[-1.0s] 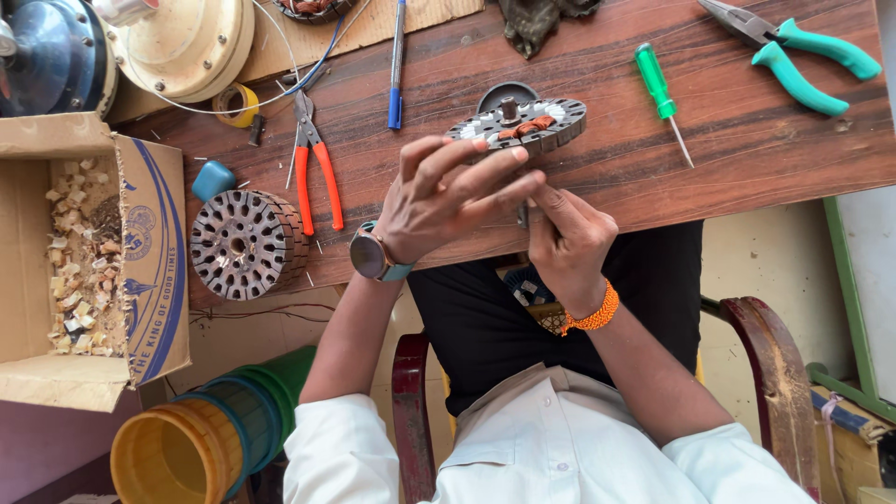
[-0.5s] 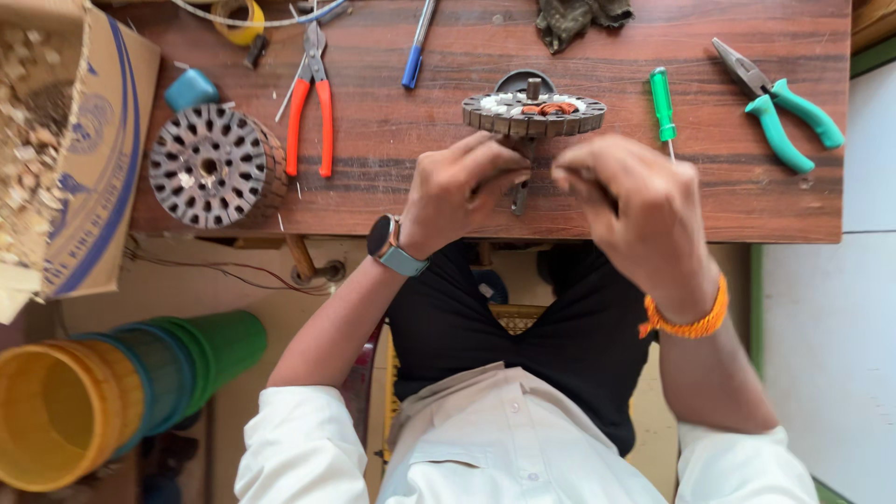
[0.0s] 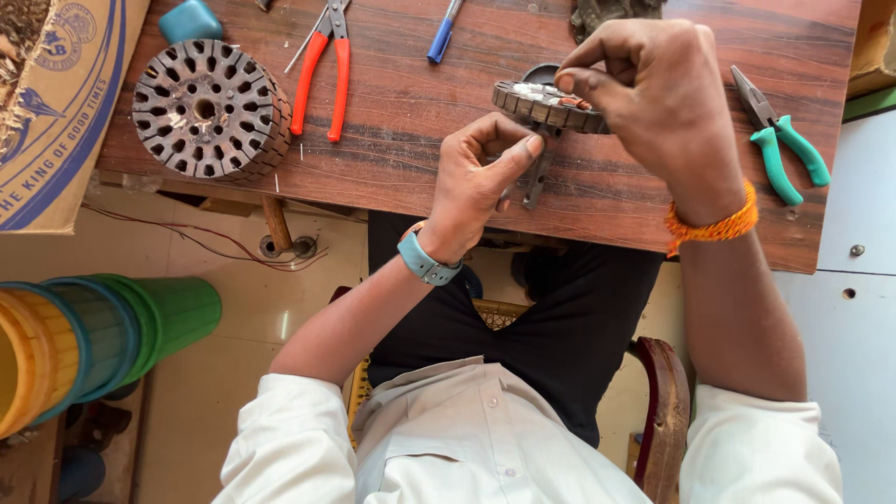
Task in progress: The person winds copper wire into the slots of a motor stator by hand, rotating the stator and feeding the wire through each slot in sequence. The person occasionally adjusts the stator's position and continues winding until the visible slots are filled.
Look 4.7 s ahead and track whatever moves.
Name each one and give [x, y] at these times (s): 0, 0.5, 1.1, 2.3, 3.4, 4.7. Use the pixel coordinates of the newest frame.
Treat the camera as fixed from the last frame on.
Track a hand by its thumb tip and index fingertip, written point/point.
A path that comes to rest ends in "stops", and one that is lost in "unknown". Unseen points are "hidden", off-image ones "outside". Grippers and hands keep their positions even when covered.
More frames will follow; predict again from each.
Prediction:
motor stator with copper windings on a shaft: [557, 108] [564, 107] [576, 112] [559, 107] stops
thin copper wire: [557, 84] [570, 82] [626, 75] [573, 142] [617, 67] [552, 190]
left hand: [535, 142]/[534, 150] [537, 142]/[543, 140] [545, 138]/[582, 78] [545, 163]/[536, 157] [544, 138]/[542, 128] [539, 165]/[557, 154]
right hand: [572, 73]/[572, 65] [573, 65]/[581, 61] [649, 44]/[663, 39] [586, 139]/[597, 144] [641, 33]/[650, 31] [552, 204]/[563, 200]

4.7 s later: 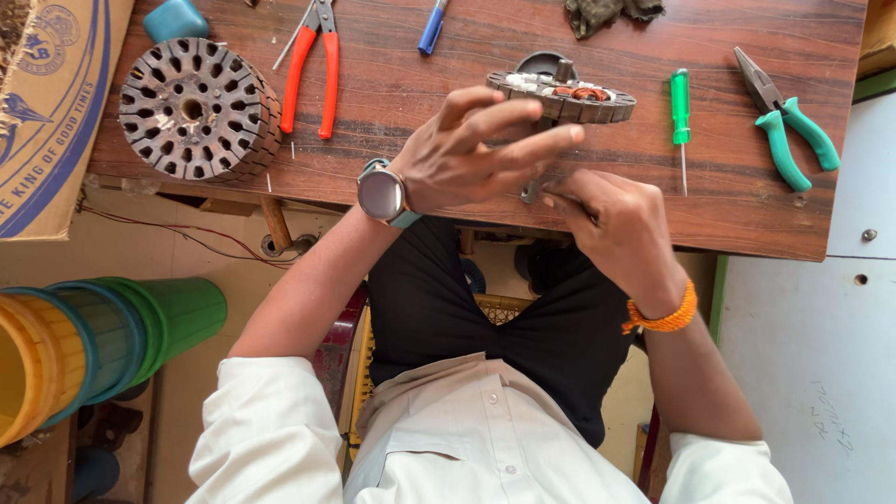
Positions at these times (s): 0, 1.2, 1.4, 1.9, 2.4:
thin copper wire: [549, 182] [599, 56] [627, 60] [601, 126] [552, 165]
left hand: [535, 157]/[553, 144] [537, 126]/[551, 125] [545, 138]/[541, 108] [534, 122]/[589, 40] [531, 131]/[588, 110]
right hand: [550, 196]/[561, 192] [625, 24]/[630, 23] [661, 39]/[672, 35] [622, 128]/[624, 120] [550, 184]/[559, 176]

